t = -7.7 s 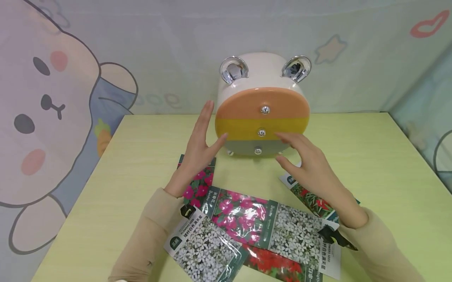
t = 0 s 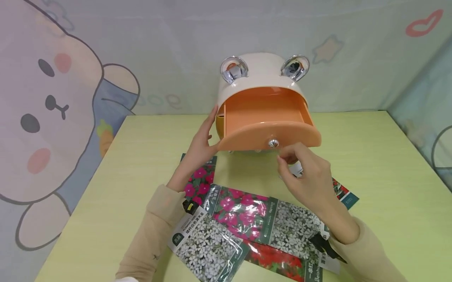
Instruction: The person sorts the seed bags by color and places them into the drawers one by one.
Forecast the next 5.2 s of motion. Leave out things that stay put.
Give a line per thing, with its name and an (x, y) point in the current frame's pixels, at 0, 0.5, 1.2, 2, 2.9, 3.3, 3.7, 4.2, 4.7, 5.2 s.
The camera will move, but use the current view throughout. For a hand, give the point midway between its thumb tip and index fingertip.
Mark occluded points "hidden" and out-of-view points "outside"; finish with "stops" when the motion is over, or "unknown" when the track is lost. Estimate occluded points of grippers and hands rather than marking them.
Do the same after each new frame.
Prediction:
white flower seed bag: (299, 232) (299, 232) (299, 232) (299, 232) (299, 232) (299, 232) (300, 231) (300, 230) (303, 228) (304, 220)
left hand: (221, 125) (214, 144) (248, 189) unknown
right hand: (276, 157) (289, 181) (302, 207) (300, 231) (302, 241) (303, 241) (304, 243) (304, 243) (308, 248) (313, 245)

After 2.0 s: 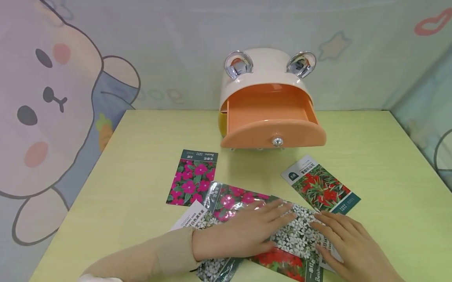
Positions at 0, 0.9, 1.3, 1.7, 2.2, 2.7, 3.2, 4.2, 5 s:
white flower seed bag: (302, 232) (302, 232) (302, 232) (303, 231) (303, 230) (306, 228) (307, 221) (311, 206) (303, 198)
right hand: (302, 231) (303, 241) (304, 241) (305, 242) (305, 243) (309, 248) (314, 245) (330, 223) (344, 210)

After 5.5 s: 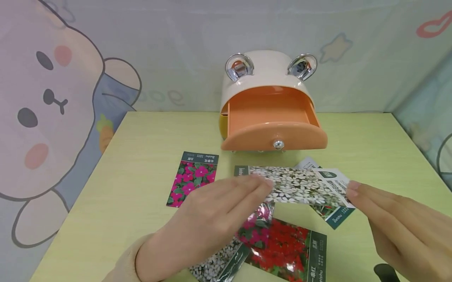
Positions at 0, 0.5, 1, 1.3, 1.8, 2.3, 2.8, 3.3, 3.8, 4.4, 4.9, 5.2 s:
white flower seed bag: (295, 186) (289, 161) (283, 133) (279, 125) (272, 119) (271, 113) (273, 107) (274, 105) (270, 107) (270, 108) stops

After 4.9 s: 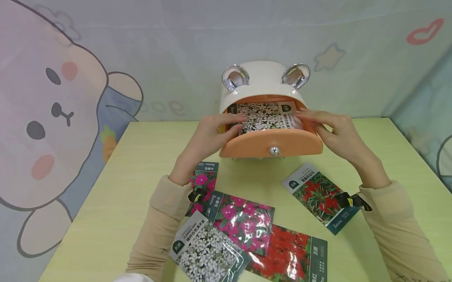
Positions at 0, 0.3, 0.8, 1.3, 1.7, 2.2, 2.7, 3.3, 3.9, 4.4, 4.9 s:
left hand: (242, 125) (239, 125) (229, 133) (223, 148) (222, 169) (218, 199) (216, 227) (209, 248) (208, 251) stops
right hand: (297, 121) (300, 121) (314, 123) (311, 140) (294, 166) (267, 199) (237, 231) (212, 256) (208, 259) stops

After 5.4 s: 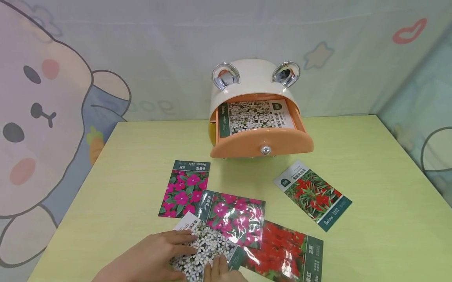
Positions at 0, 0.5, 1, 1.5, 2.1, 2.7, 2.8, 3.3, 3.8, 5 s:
white flower seed bag: (201, 248) (205, 244) (216, 231) (226, 217) (235, 203) (244, 186) (246, 182) (253, 155) (255, 134) (256, 116)
left hand: (196, 257) (195, 246) (201, 228) (209, 216) (211, 206) (215, 194) (217, 192) (217, 168) (221, 145) (230, 126)
right hand: (203, 267) (206, 263) (216, 255) (244, 225) (268, 201) (289, 186) (295, 183) (311, 161) (300, 138) (289, 121)

